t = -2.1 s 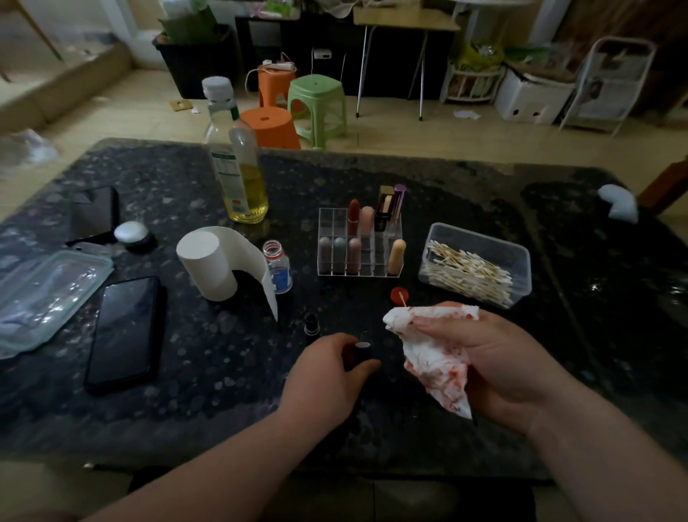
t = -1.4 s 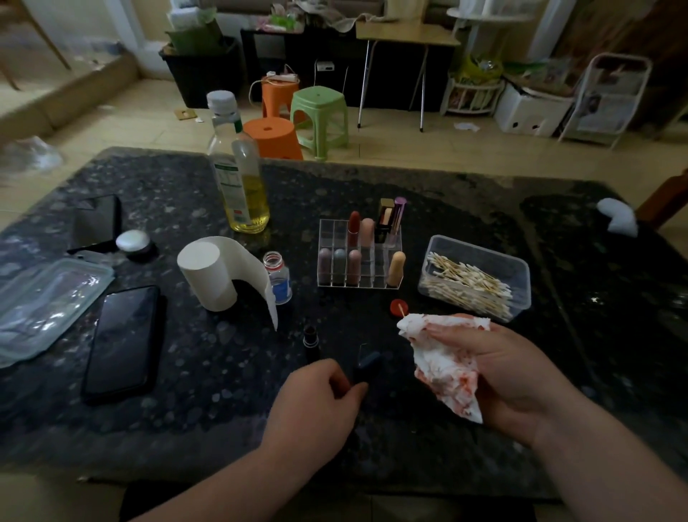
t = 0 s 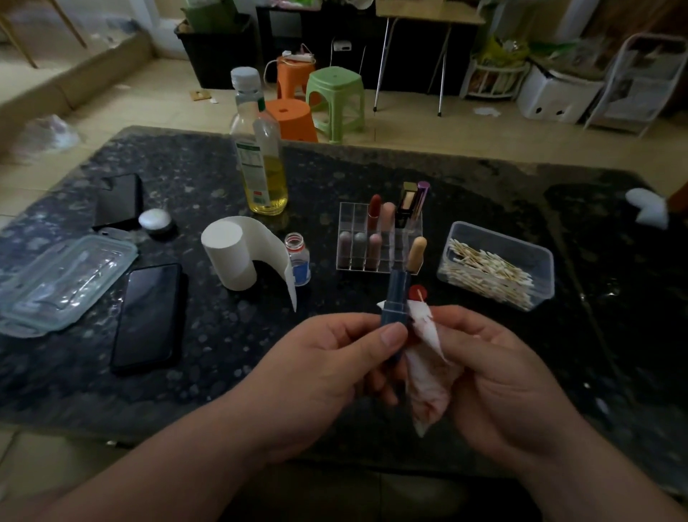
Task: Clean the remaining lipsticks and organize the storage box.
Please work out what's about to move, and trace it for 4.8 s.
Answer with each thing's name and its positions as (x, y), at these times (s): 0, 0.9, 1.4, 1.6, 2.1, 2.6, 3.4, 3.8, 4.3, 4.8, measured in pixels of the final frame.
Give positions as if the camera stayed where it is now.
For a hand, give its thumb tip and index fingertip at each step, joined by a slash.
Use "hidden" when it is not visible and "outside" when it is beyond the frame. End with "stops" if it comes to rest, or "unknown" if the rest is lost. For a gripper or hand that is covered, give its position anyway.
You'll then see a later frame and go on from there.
red-stained white tissue: (428, 371) (441, 424) (449, 415) (446, 407) (446, 411) (429, 407) (426, 398) (412, 392) (412, 408) (412, 407)
navy blue lipstick tube: (396, 309) (412, 340) (412, 335) (411, 339) (412, 340) (420, 337) (423, 344) (417, 331) (420, 353) (415, 355)
left hand: (404, 323)/(426, 339) (421, 383)/(427, 382) (414, 366)/(432, 373) (428, 385)/(417, 370) (437, 377)/(428, 377) (411, 363)/(424, 380) (409, 379)/(416, 354) (401, 356)/(415, 341) (404, 378)/(415, 352) (409, 377)/(423, 353)
right hand: (414, 325)/(392, 317) (410, 359)/(393, 345) (421, 335)/(398, 334) (414, 340)/(399, 330) (412, 347)/(402, 343) (430, 340)/(412, 339) (428, 352)/(427, 333) (431, 344)/(418, 318) (428, 365)/(425, 342) (422, 362)/(426, 338)

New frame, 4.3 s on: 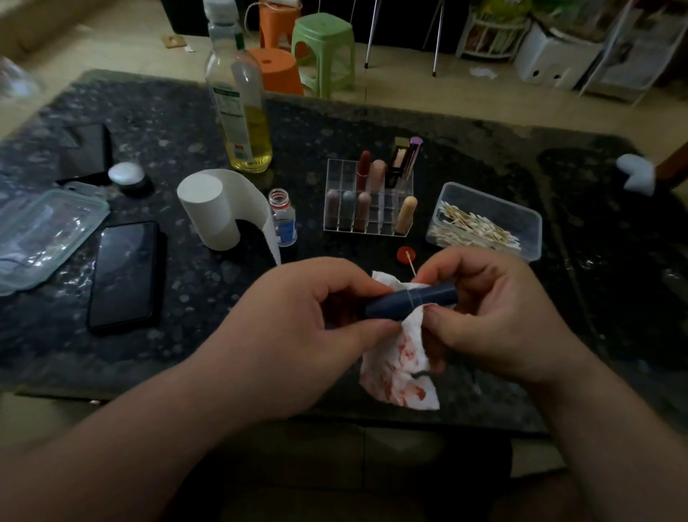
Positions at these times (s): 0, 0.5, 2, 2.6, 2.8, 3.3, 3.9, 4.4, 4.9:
red-stained white tissue: (398, 357) (399, 356) (448, 354) (428, 316) (427, 293) (423, 321) (434, 328) (436, 345) (447, 345)
navy blue lipstick tube: (409, 301) (404, 302) (418, 294) (409, 268) (409, 262) (415, 267) (419, 277) (426, 283) (434, 292)
left hand: (391, 329)/(403, 303) (396, 326)/(411, 303) (400, 311)/(430, 324) (392, 280)/(426, 296) (395, 279)/(425, 290) (394, 289)/(432, 299) (412, 314)/(427, 300) (414, 331)/(434, 322) (425, 346)/(433, 333)
right hand: (415, 316)/(414, 292) (410, 312)/(415, 287) (428, 303)/(409, 276) (428, 271)/(410, 259) (433, 277)/(428, 260) (435, 282)/(411, 275) (430, 281)/(415, 278) (443, 281)/(423, 286) (449, 286)/(427, 289)

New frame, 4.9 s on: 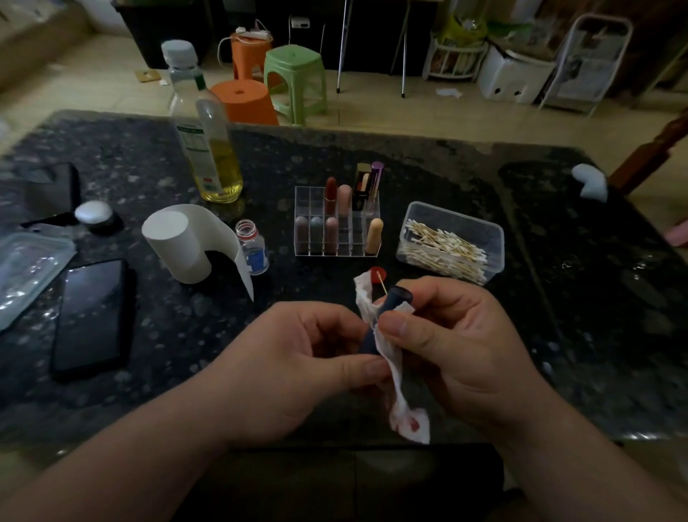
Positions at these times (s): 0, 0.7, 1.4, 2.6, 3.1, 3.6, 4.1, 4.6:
red-stained white tissue: (394, 371) (386, 388) (375, 369) (370, 374) (345, 314) (340, 312) (345, 308) (370, 380)
navy blue lipstick tube: (383, 319) (361, 327) (361, 317) (366, 338) (367, 330) (367, 332) (367, 323) (366, 319)
left hand: (378, 373)/(387, 358) (382, 378)/(371, 348) (361, 352)/(378, 343) (383, 387)/(374, 373) (367, 361)/(384, 366) (363, 358)/(383, 373) (366, 352)/(388, 370) (372, 352)/(379, 357)
right hand: (388, 316)/(378, 316) (371, 327)/(360, 313) (377, 316)/(377, 316) (374, 334)/(365, 334) (367, 327)/(360, 323) (364, 330)/(362, 332) (370, 324)/(360, 327) (368, 320)/(371, 328)

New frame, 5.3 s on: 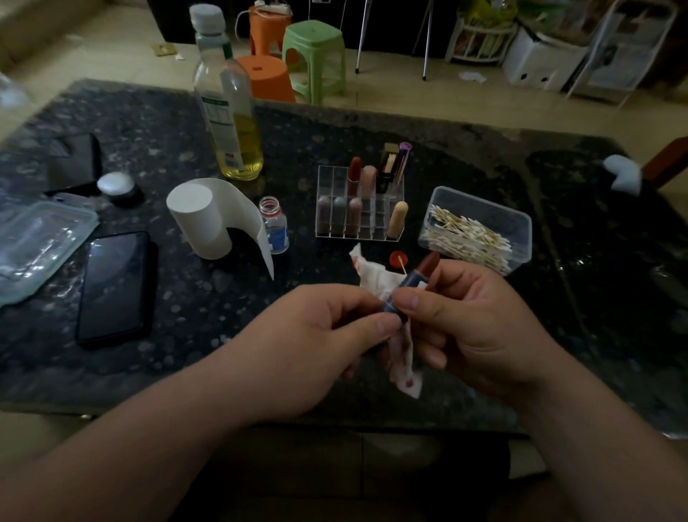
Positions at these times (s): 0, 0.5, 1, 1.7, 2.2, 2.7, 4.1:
red-stained white tissue: (400, 344) (407, 349) (406, 357) (367, 272) (382, 268) (371, 265) (418, 349)
left hand: (393, 322)/(410, 331) (391, 317)/(413, 320) (401, 340)/(420, 335) (420, 354)/(412, 341) (413, 351)/(416, 332) (413, 360)/(394, 325) (413, 351)/(407, 324)
right hand: (400, 303)/(391, 304) (423, 283)/(400, 287) (417, 293)/(384, 290) (419, 290)/(388, 285) (419, 290)/(376, 280) (412, 292)/(374, 288) (400, 292)/(411, 299)

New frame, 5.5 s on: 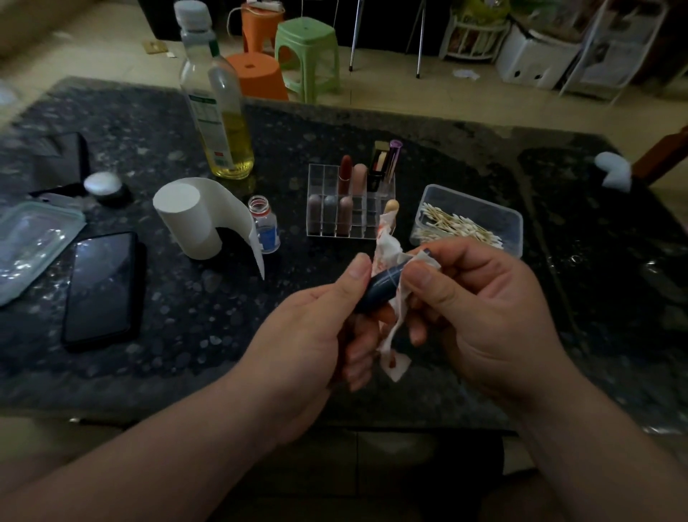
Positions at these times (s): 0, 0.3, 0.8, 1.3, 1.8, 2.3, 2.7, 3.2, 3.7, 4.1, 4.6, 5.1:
red-stained white tissue: (394, 301) (383, 309) (377, 308) (356, 260) (381, 301) (360, 344) (287, 373) (277, 352) (273, 356) (299, 348) (327, 345) (324, 348)
navy blue lipstick tube: (385, 284) (384, 282) (390, 286) (380, 301) (363, 290) (338, 251) (310, 295) (293, 283) (286, 290) (310, 277) (340, 271) (329, 285)
navy blue lipstick cap: hidden hidden hidden hidden hidden hidden (362, 306) (362, 306) (353, 312) (344, 262) (376, 263) (364, 275)
left hand: (371, 263)/(397, 335) (367, 269)/(394, 306) (369, 285)/(390, 303) (365, 278)/(376, 317) (342, 255)/(344, 315) (308, 217)/(352, 273) (290, 263)/(308, 324) (281, 291)/(288, 291) (281, 303)/(280, 293) (297, 291)/(301, 280) (324, 282)/(337, 279) (341, 305)/(335, 276)
right hand: (411, 269)/(402, 265) (408, 279)/(397, 274) (402, 287)/(394, 272) (398, 319)/(396, 287) (401, 310)/(406, 290) (404, 326)/(368, 300) (328, 359)/(319, 349) (360, 321)/(360, 279) (345, 320)/(355, 313) (356, 261)/(349, 260) (389, 264)/(367, 264) (380, 283)/(373, 269)

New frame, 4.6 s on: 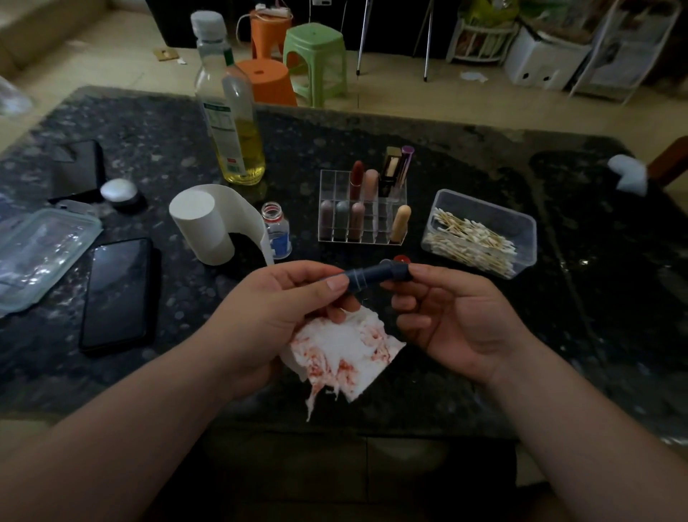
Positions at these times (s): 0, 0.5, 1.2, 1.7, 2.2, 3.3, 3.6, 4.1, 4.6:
red-stained white tissue: (344, 353) (341, 356) (336, 370) (329, 344) (332, 308) (404, 311) (376, 304) (399, 283) (394, 275)
navy blue lipstick tube: (357, 280) (345, 293) (352, 298) (377, 266) (384, 220) (384, 229) stops
navy blue lipstick cap: (393, 271) (381, 284) (374, 280) (386, 243) (388, 203) (387, 213) stops
left hand: (342, 290)/(354, 287) (358, 313)/(351, 283) (356, 292)/(360, 312) (345, 280)/(351, 272) (329, 253)/(332, 253) (382, 326)/(373, 256) (371, 276)/(354, 282) (352, 217)/(349, 225) (365, 209)/(364, 205)
right hand: (405, 272)/(382, 272) (396, 292)/(388, 276) (378, 286)/(373, 265) (381, 245)/(394, 229) (387, 202)/(394, 197) (408, 291)/(387, 269) (395, 279)/(382, 267) (400, 266)/(395, 261) (395, 258)/(395, 263)

